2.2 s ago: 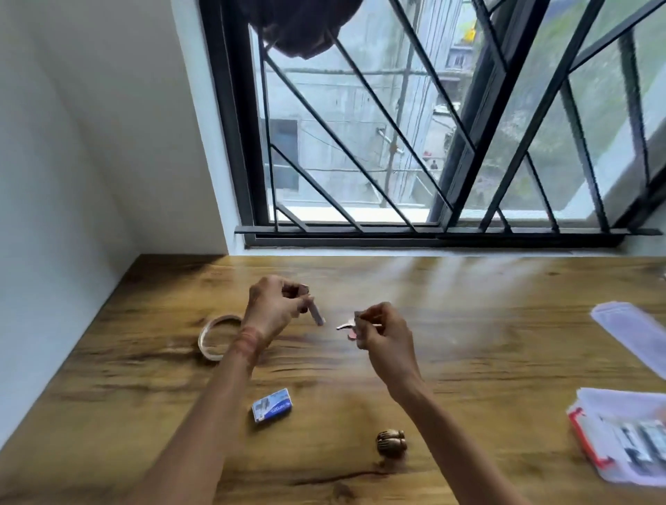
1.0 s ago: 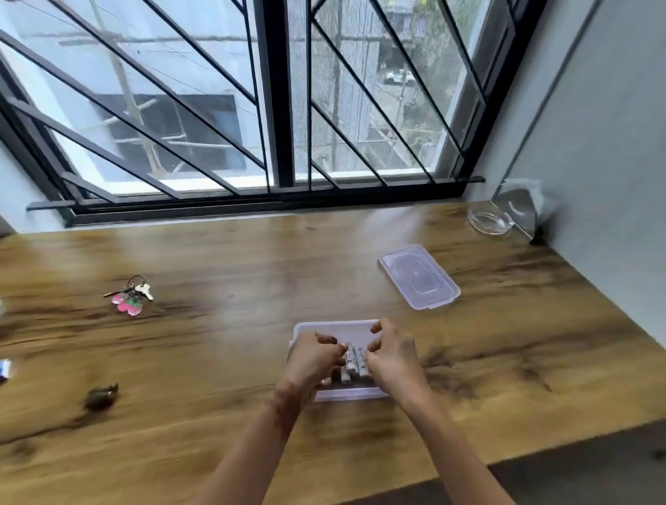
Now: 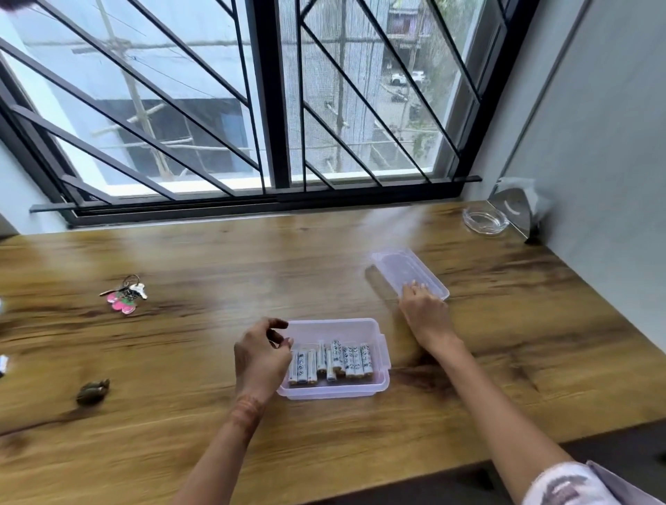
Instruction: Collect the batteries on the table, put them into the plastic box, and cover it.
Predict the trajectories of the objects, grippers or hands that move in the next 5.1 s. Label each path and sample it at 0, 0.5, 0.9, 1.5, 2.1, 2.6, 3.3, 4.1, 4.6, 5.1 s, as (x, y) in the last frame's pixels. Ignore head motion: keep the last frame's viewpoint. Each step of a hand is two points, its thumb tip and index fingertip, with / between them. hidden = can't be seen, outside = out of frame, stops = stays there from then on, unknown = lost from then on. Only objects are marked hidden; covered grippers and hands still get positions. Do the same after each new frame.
clear plastic box with red latches: (333, 359) (333, 359) (334, 362) (335, 364) (332, 362) (332, 361) (334, 360) (504, 290) (546, 275) (555, 274)
clear plastic lid: (410, 275) (340, 318) (332, 342) (334, 354) (331, 353) (330, 352) (331, 354) (526, 267) (572, 249) (576, 247)
left hand: (289, 336)/(286, 320) (264, 305)/(283, 327) (292, 334)/(283, 325) (290, 344)/(284, 338) (287, 353)/(279, 348) (285, 350)/(280, 338) (284, 346)/(289, 364) (463, 247)/(452, 242) (489, 250)/(487, 251) (466, 251)/(469, 253)
right hand: (408, 307)/(414, 294) (393, 288)/(378, 299) (372, 303)/(366, 306) (370, 330)/(370, 341) (365, 329)/(375, 352) (366, 341)/(372, 331) (371, 343)/(368, 349) (547, 297)/(546, 304) (579, 275)/(576, 282) (590, 270)/(594, 285)

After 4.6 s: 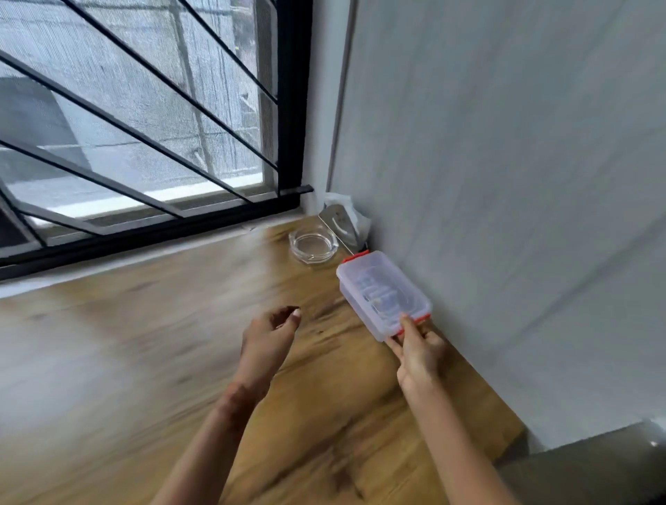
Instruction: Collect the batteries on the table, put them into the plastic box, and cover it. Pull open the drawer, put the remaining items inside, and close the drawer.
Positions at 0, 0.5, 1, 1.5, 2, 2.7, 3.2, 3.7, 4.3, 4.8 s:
clear plastic box with red latches: (382, 298) (392, 292) (391, 286) (371, 278) stops
left hand: (296, 310)/(299, 306) (268, 318)/(275, 317) (191, 366)/(203, 363) outside unknown
right hand: (399, 313)/(400, 316) (408, 303)/(417, 314) (348, 319)/(380, 311) (72, 502)/(85, 476) unknown

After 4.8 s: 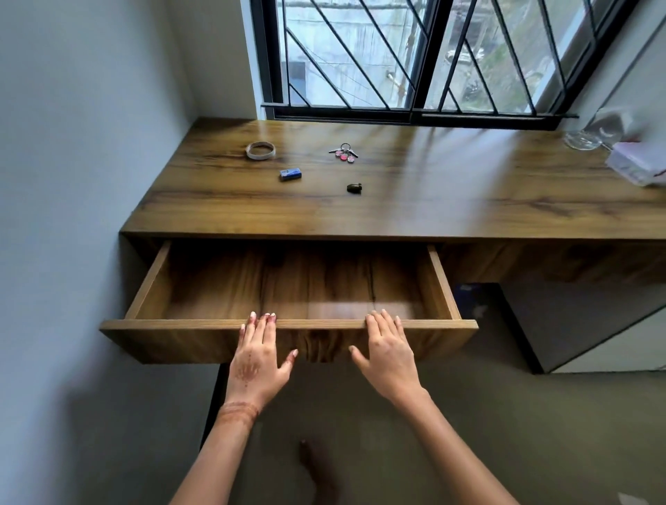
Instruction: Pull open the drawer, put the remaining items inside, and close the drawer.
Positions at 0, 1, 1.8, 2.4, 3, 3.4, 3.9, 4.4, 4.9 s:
wooden drawer: (291, 302) (295, 320) stops
small blue and white box: (290, 174) (290, 174) (291, 174) (290, 191) (327, 301) (341, 316) stops
dark brown hair clip: (354, 188) (354, 188) (353, 189) (366, 197) (376, 299) (375, 312) stops
left hand: (296, 346)/(272, 310) (285, 295)/(277, 297) (295, 180)/(279, 165) (292, 194)/(283, 192) (336, 299)/(322, 305) (356, 322)/(329, 314) (317, 239)/(311, 250) (281, 170)/(256, 148) (264, 161)/(254, 160)
right hand: (351, 340)/(367, 307) (351, 283)/(360, 275) (356, 189)/(353, 185) (360, 198)/(366, 190) (378, 304)/(370, 297) (384, 308)/(373, 301) (363, 254)/(363, 246) (338, 165)/(350, 158) (345, 146)/(346, 149)

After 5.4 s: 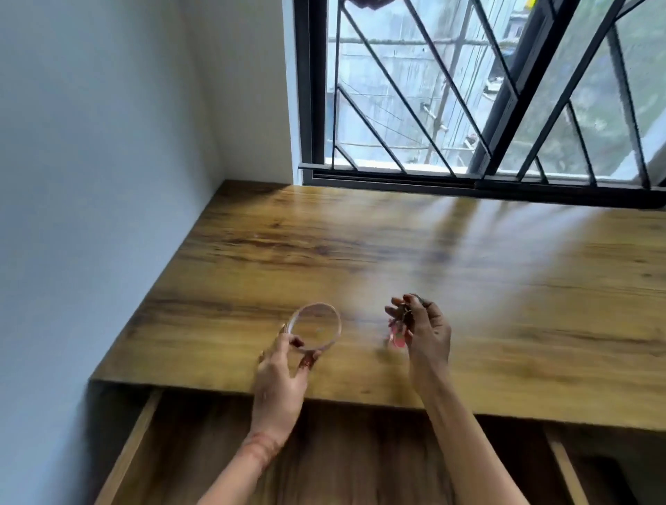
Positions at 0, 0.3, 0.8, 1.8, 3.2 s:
wooden drawer: (338, 463) (338, 463) (338, 463) outside (336, 420)
thin roll of tape: (314, 327) (279, 465) outside outside hidden
keys with pink keychain: (402, 322) (345, 499) outside outside hidden
left hand: (317, 361)/(304, 342) outside/(267, 502) outside outside (330, 408)/(302, 378)
right hand: (414, 299)/(406, 298) (351, 461)/(342, 450) outside/(310, 497) outside (368, 401)/(383, 374)

